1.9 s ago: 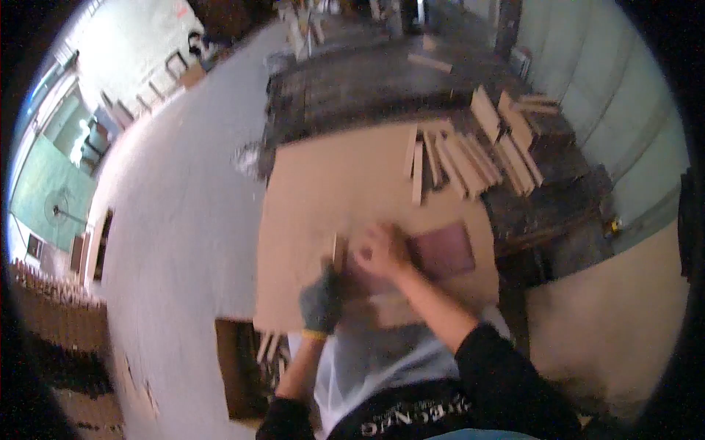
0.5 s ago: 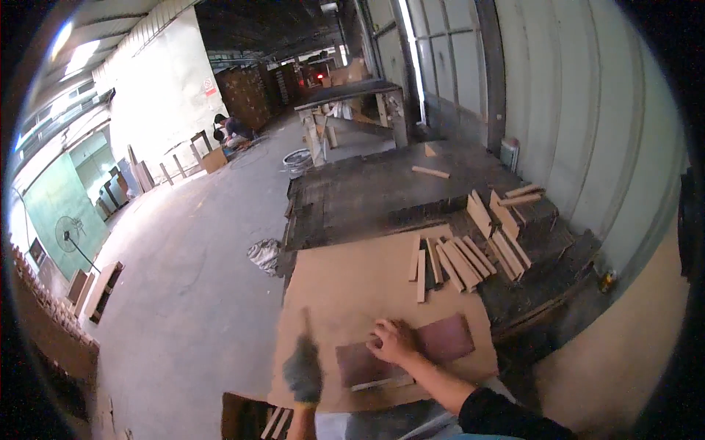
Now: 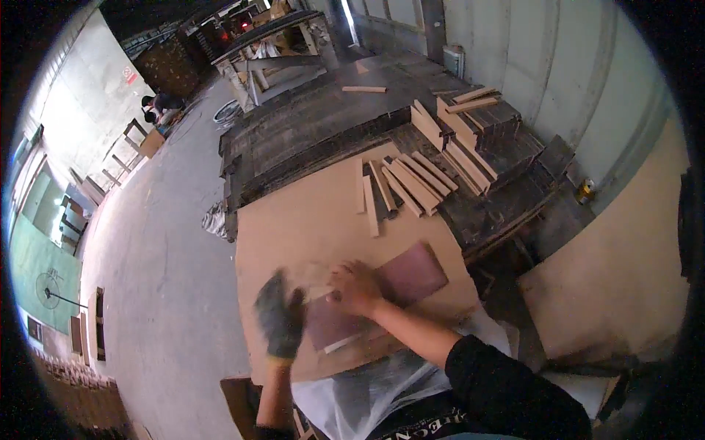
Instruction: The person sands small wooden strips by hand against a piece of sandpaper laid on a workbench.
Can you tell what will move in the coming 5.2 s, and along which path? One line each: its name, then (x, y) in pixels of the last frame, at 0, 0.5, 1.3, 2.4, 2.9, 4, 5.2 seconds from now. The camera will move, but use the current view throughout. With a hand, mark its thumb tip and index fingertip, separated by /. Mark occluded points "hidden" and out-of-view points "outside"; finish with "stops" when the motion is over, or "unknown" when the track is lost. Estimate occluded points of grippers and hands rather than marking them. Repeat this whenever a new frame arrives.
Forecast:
thin wooden strip: (359, 185) (338, 195) (305, 300) (327, 301) (322, 309) (327, 300) hidden
left hand: (298, 291)/(281, 272) (340, 209)/(329, 210) (306, 330)/(307, 315) (321, 336)/(317, 330) (324, 326)/(313, 316) (332, 326)/(321, 308) (354, 265)/(333, 246)
right hand: (330, 296)/(331, 282) (321, 300)/(325, 280) (327, 296)/(328, 281) (337, 287)/(333, 274) (340, 289)/(338, 279) (343, 287)/(341, 272) (327, 319)/(322, 294)

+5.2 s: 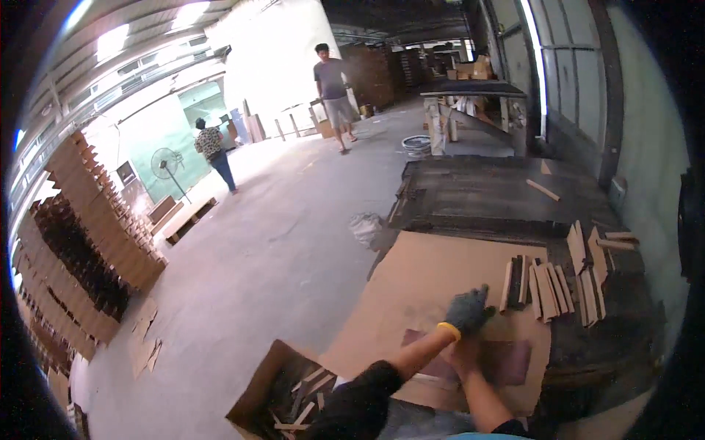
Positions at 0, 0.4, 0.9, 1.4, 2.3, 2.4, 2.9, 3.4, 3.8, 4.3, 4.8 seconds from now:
thin wooden strip: (506, 286) (508, 278) (471, 283) (426, 330) (419, 347) (402, 370) (407, 368) (419, 337) (412, 341) (431, 326) (439, 320)
left hand: (492, 308)/(484, 285) (505, 300)/(507, 292) (473, 299)/(473, 291) (408, 351)/(418, 340) (395, 368)/(407, 343) (383, 387)/(394, 361) (389, 386)/(397, 360) (404, 355)/(401, 345) (404, 359)/(404, 344) (418, 349)/(420, 330) (421, 341)/(426, 323)
right hand: (438, 340)/(449, 318) (440, 344)/(446, 332) (437, 342)/(448, 329) (438, 342)/(447, 333) (443, 344)/(449, 336) (440, 344)/(447, 337) (439, 347)/(445, 341) (434, 343)/(440, 335) (440, 343)/(447, 337) (438, 346)/(442, 336) (441, 349)/(446, 340)

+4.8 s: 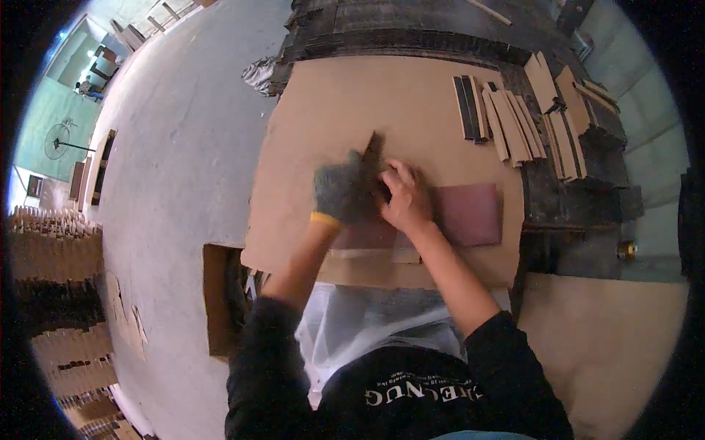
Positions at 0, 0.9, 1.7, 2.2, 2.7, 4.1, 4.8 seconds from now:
thin wooden strip: hidden hidden hidden hidden hidden (364, 213) (379, 184)
thin wooden strip: hidden hidden hidden hidden (368, 111) (352, 180) (352, 180)
left hand: (354, 184)/(353, 160) (451, 136)/(450, 118) (469, 114)/(462, 90) (450, 108)/(449, 91) (378, 108)/(372, 85) (352, 235)/(348, 219) (367, 216)/(362, 209)
right hand: (380, 190)/(385, 178) (372, 196)/(379, 182) (372, 195)/(378, 179) (393, 190)/(397, 173) (408, 187)/(408, 168) (396, 205)/(401, 192) (397, 205)/(402, 192)

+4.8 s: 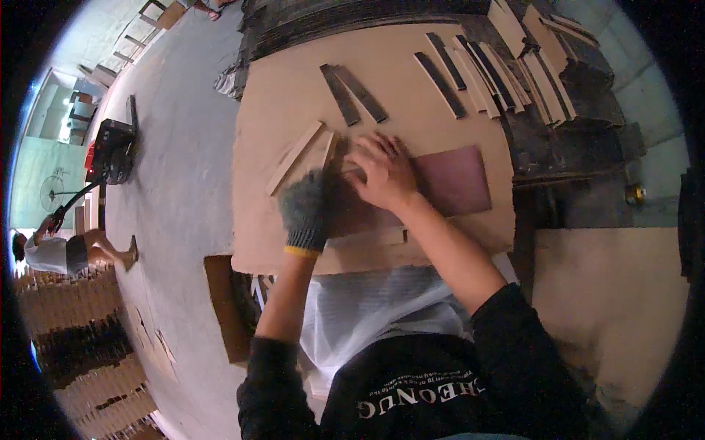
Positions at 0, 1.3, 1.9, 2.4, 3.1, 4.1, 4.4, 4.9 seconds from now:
thin wooden strip: (328, 157) (318, 193) (337, 148) (336, 152) (226, 252) hidden hidden hidden
thin wooden strip: (295, 157) (295, 157) (295, 157) (295, 157) (295, 157) (312, 216) (311, 213) (327, 141)
left hand: (323, 193)/(315, 186) (318, 215)/(308, 202) (338, 185)/(329, 176) (332, 177)/(326, 170) (250, 249)/(246, 244) (308, 210)/(328, 200) (316, 215)/(308, 195) (335, 171)/(319, 146)
right hand: (349, 174)/(352, 159) (351, 174)/(355, 160) (354, 177)/(358, 162) (357, 162)/(359, 152) (354, 169)/(356, 159) (352, 168)/(357, 141) (349, 167)/(352, 140) (352, 166)/(354, 154)

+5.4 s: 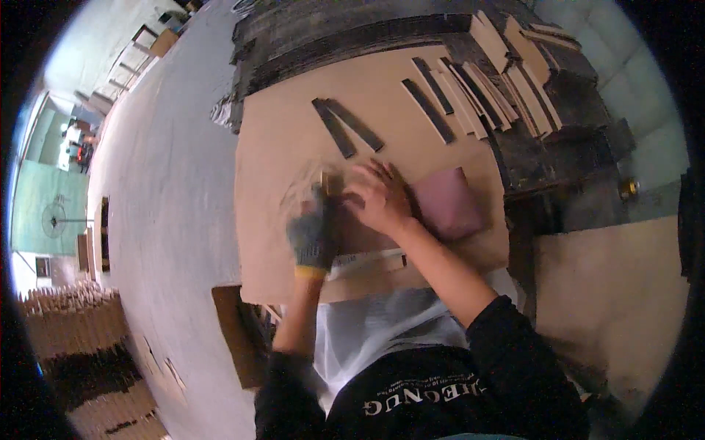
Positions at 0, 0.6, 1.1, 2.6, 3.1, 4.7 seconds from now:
reddish sandpaper: (397, 213) (397, 213) (397, 213) (381, 216) (384, 237) (383, 216)
thin wooden strip: (326, 192) (328, 212) (323, 223) hidden hidden hidden
left hand: (330, 221)/(315, 191) (323, 238)/(317, 218) (329, 251)/(316, 223) (313, 237)/(298, 219) (330, 279)/(304, 254) (337, 240)/(331, 219)
right hand: (348, 200)/(351, 190) (346, 201)/(348, 192) (350, 197)/(354, 187) (386, 252)/(378, 217) (385, 269)/(378, 230) (476, 208)/(460, 181)

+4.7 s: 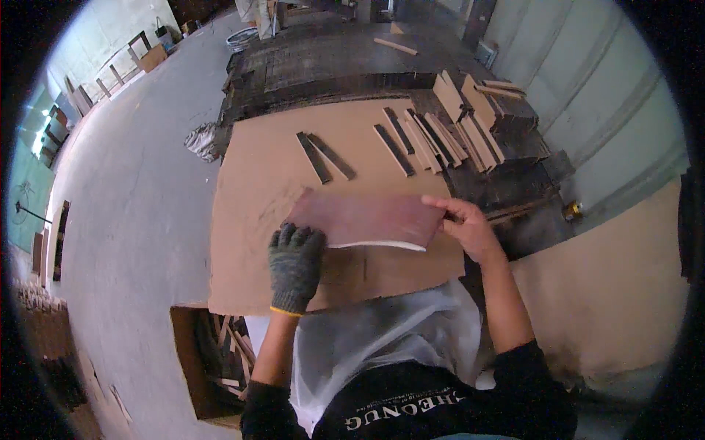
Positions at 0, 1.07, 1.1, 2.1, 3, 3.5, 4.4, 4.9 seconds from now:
reddish sandpaper: (367, 219) (352, 235) (350, 235) (360, 238) (364, 228) stops
dark-faced wooden strip: (313, 157) (313, 157) (313, 157) (313, 157) (276, 218) (291, 240) (291, 226) (305, 242)
left hand: (319, 250)/(315, 229) (278, 262)/(265, 243) (282, 266)/(267, 246) (300, 285)/(284, 269) (278, 234)/(277, 229) (295, 268)/(284, 241) (291, 255)/(283, 234) (297, 259)/(294, 254)
right hand: (438, 217)/(425, 198) (424, 228)/(437, 215) (418, 227)/(432, 210) (328, 272)/(322, 224) (318, 244)/(320, 211) (315, 237)/(317, 221) (315, 235)/(319, 218) (319, 222)/(321, 206)

